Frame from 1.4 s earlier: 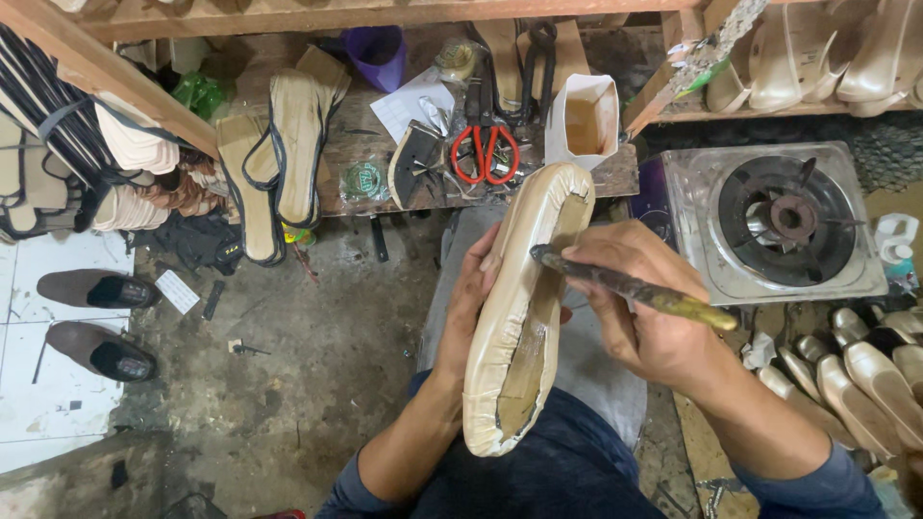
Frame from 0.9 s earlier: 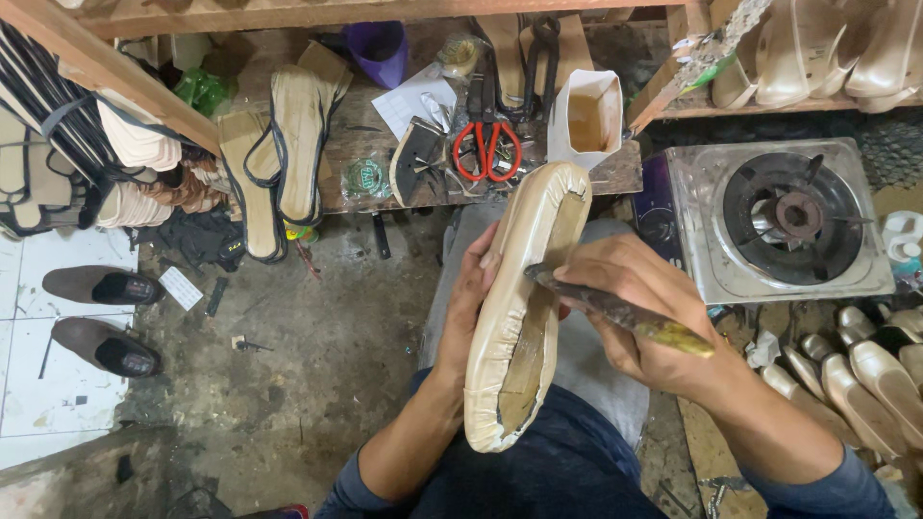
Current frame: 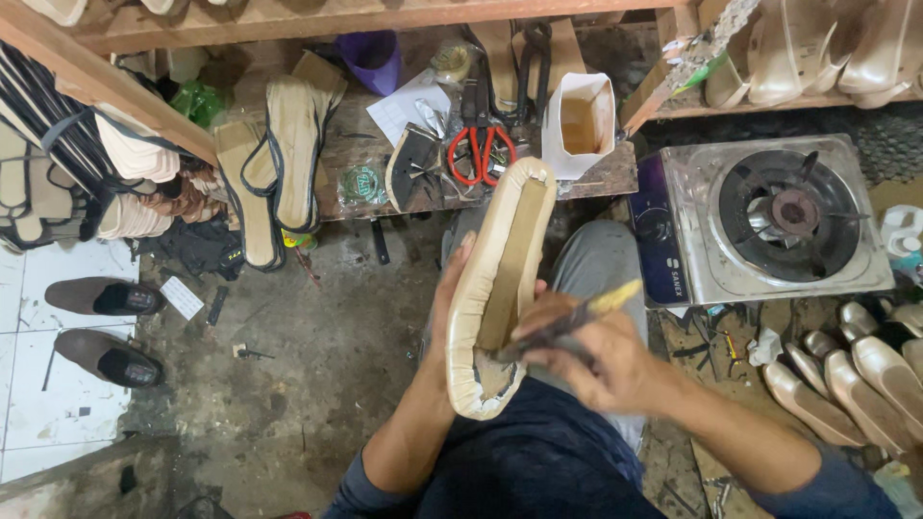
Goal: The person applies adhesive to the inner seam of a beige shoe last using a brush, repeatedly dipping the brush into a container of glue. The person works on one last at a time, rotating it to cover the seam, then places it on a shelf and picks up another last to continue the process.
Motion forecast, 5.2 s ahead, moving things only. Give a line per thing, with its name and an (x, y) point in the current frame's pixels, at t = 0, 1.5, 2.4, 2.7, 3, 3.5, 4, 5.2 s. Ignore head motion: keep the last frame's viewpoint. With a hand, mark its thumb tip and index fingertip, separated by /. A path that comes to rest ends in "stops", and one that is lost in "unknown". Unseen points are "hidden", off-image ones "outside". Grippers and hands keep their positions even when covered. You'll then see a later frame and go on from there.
glue brush with yellow-tipped handle: (565, 323) (827, 242) (737, 254) (719, 257) (705, 259) (704, 281) (688, 285) (866, 79)
beige shoe last: (500, 288) (499, 308) (607, 265) (679, 242) outside outside outside outside
left hand: (460, 240)/(518, 237) (462, 285)/(513, 260) (531, 270)/(514, 223) (556, 318)/(547, 252) (582, 81)/(554, 41) outside outside (443, 290)/(437, 264)
right hand: (540, 359)/(529, 344) (761, 257)/(785, 210) (667, 233)/(658, 192) (748, 200)/(732, 149) (663, 258)/(709, 207) (664, 287)/(714, 244) (649, 291)/(699, 249) (830, 44)/outside

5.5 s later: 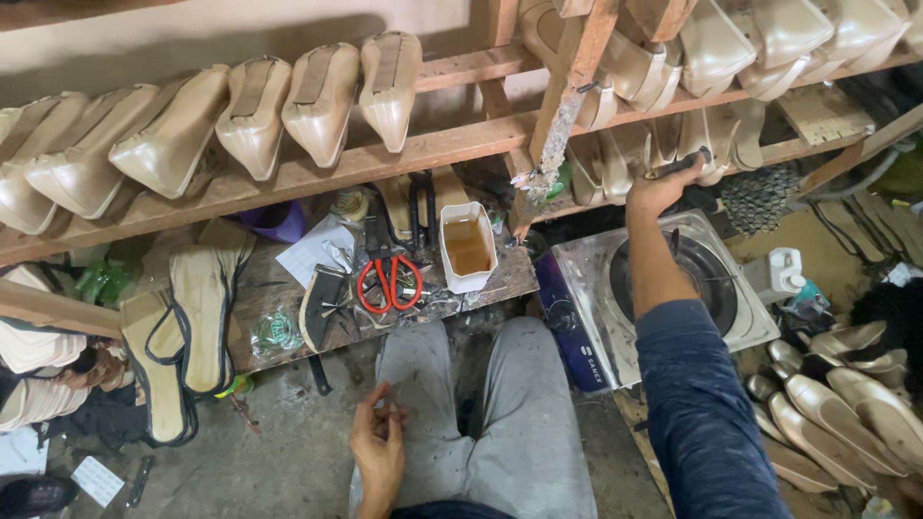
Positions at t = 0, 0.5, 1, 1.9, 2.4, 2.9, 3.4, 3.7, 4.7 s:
glue brush with yellow-tipped handle: (678, 166) (699, 167) (744, 297) (705, 342) (787, 416) (778, 415) (751, 208) (688, 151) (596, 361)
beige shoe last: (623, 161) (633, 162) (602, 363) (556, 404) (627, 415) (637, 392) (660, 184) (629, 157) (613, 173)
beige shoe last: (635, 63) (635, 63) (635, 63) (635, 63) (634, 46) (626, 48) (561, 393) (505, 417) (393, 419)
left hand: (393, 407)/(384, 385) (395, 403)/(389, 383) (442, 359)/(473, 347) (418, 276)/(481, 282) (686, 21)/outside (640, 21)/(623, 22) (489, 414)/(494, 351) (426, 460)/(441, 394) (336, 410)/(432, 361)
right hand: (639, 149)/(726, 134) (653, 142)/(751, 135) (687, 337)/(721, 247) (652, 385)/(684, 301) (718, 435)/(774, 371) (714, 423)/(778, 382) (703, 187)/(787, 183) (667, 138)/(745, 119) (575, 353)/(578, 306)

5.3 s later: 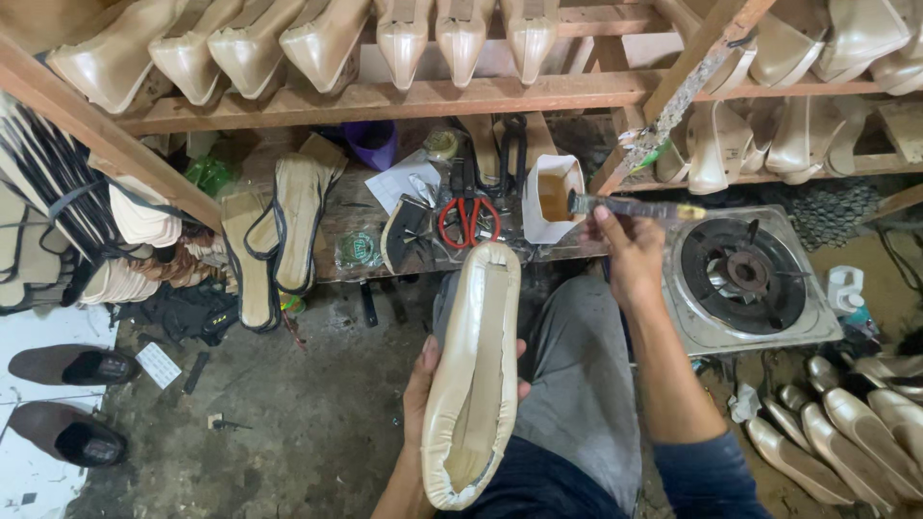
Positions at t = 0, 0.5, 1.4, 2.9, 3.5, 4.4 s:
glue brush with yellow-tipped handle: (635, 209) (562, 178) (662, 234) (625, 357) (623, 387) (591, 461)
beige shoe last: (473, 375) (475, 374) (493, 336) (516, 342) (514, 337) (507, 327)
left hand: (423, 342)/(497, 323) (435, 348)/(489, 329) (451, 310)/(511, 299) (473, 318)/(515, 293) (466, 320)/(507, 301) (462, 309)/(500, 294)
right hand: (600, 213)/(599, 209) (560, 203)/(573, 195) (590, 265)/(595, 246) (572, 332)/(571, 310) (571, 354)/(562, 325) (552, 417)/(538, 374)

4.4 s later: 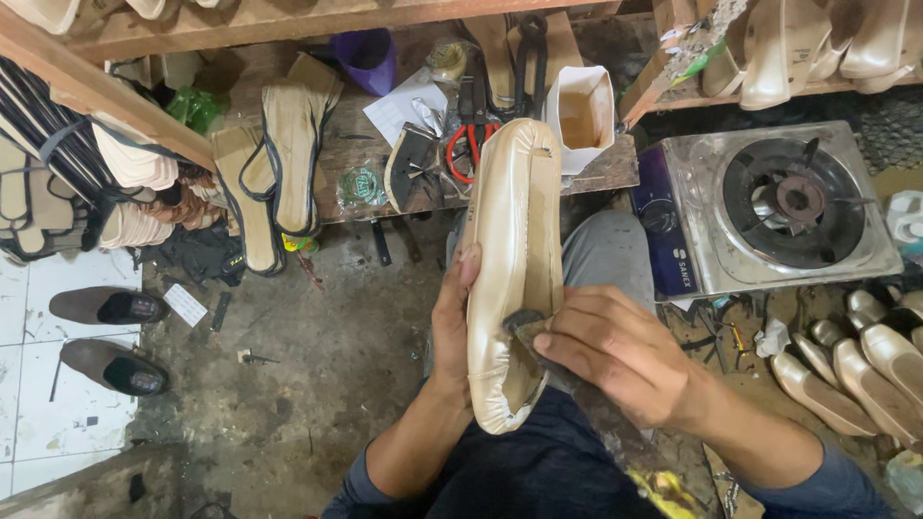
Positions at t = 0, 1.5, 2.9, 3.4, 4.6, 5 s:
glue brush with yellow-tipped handle: (598, 411) (607, 76) (653, 318) (640, 340) (623, 412) (628, 385)
beige shoe last: (513, 274) (481, 262) (525, 242) (529, 244) stops
left hand: (469, 251)/(511, 234) (426, 269)/(455, 218) (484, 261)/(486, 195) (491, 260)/(492, 193) (493, 249)/(500, 199) (494, 248)/(501, 195)
right hand: (561, 364)/(547, 323) (592, 117)/(612, 105) (578, 283)/(571, 262) (577, 324)/(570, 275) (581, 364)/(551, 321) (573, 359)/(554, 328)

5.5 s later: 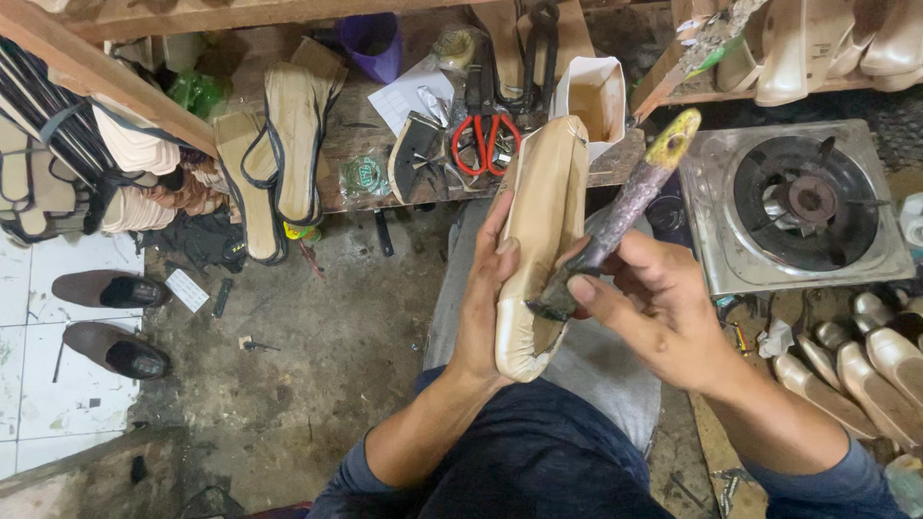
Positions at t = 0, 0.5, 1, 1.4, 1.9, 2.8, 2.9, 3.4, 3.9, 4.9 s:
glue brush with yellow-tipped handle: (617, 216) (627, 195) (620, 349) (592, 411) (693, 140) (639, 75) (643, 94) (693, 268) (696, 270) (728, 106)
beige shoe last: (541, 248) (536, 248) (535, 245) (527, 239) (582, 249) (530, 245) (532, 237) (542, 232) (549, 237) (534, 244)
left hand: (506, 249)/(512, 192) (499, 246)/(509, 192) (498, 242)/(510, 188) (490, 233)/(506, 186) (596, 334)/(534, 217) (556, 310)/(492, 238) (560, 303)/(497, 233) (577, 295)/(511, 239) (579, 305)/(522, 249) (558, 311)/(504, 245)
right hand: (581, 282)/(573, 263) (580, 266)/(575, 249) (572, 333)/(558, 287) (561, 365)/(551, 332) (696, 140)/(667, 149) (619, 116)/(646, 108) (619, 140)/(641, 134) (596, 265)/(606, 238) (596, 277)/(601, 250) (639, 136)/(646, 115)

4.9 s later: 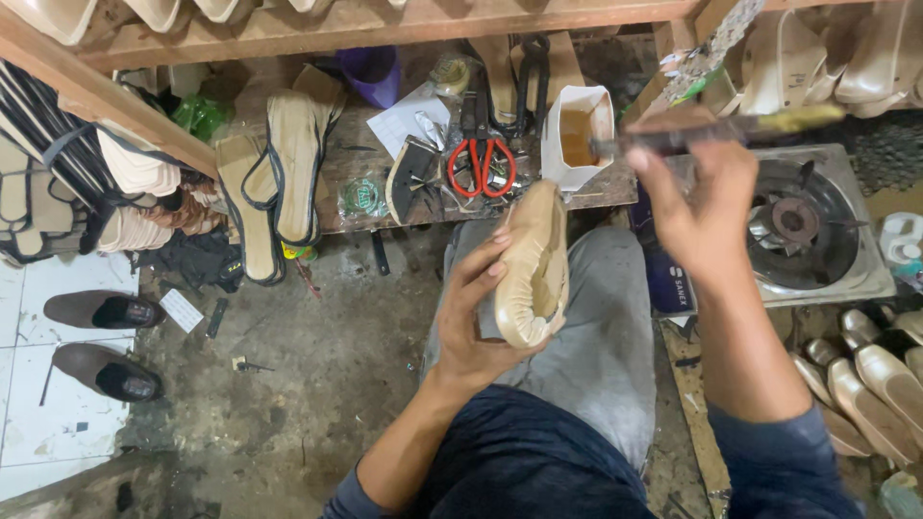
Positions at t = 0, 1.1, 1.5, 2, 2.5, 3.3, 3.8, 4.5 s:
glue brush with yellow-tipped handle: (714, 133) (699, 279) (701, 275) (700, 343) (701, 374) (686, 393) (684, 395) (669, 379)
beige shoe last: (531, 264) (547, 246) (548, 252) (545, 258) (549, 266) (556, 292) (552, 301) (559, 311)
left hand: (556, 330)/(502, 265) (575, 313)/(519, 258) (574, 320)/(519, 265) (572, 326)/(518, 262) (575, 332)/(524, 264) (573, 351)/(528, 256) (573, 357)/(531, 255) (572, 365)/(539, 250)
right hand: (630, 161)/(636, 141) (599, 292)/(604, 262) (601, 301)/(599, 272) (599, 325)/(598, 297) (602, 322)/(596, 303) (608, 380)/(587, 312) (595, 353)/(583, 302) (593, 347)/(586, 298)

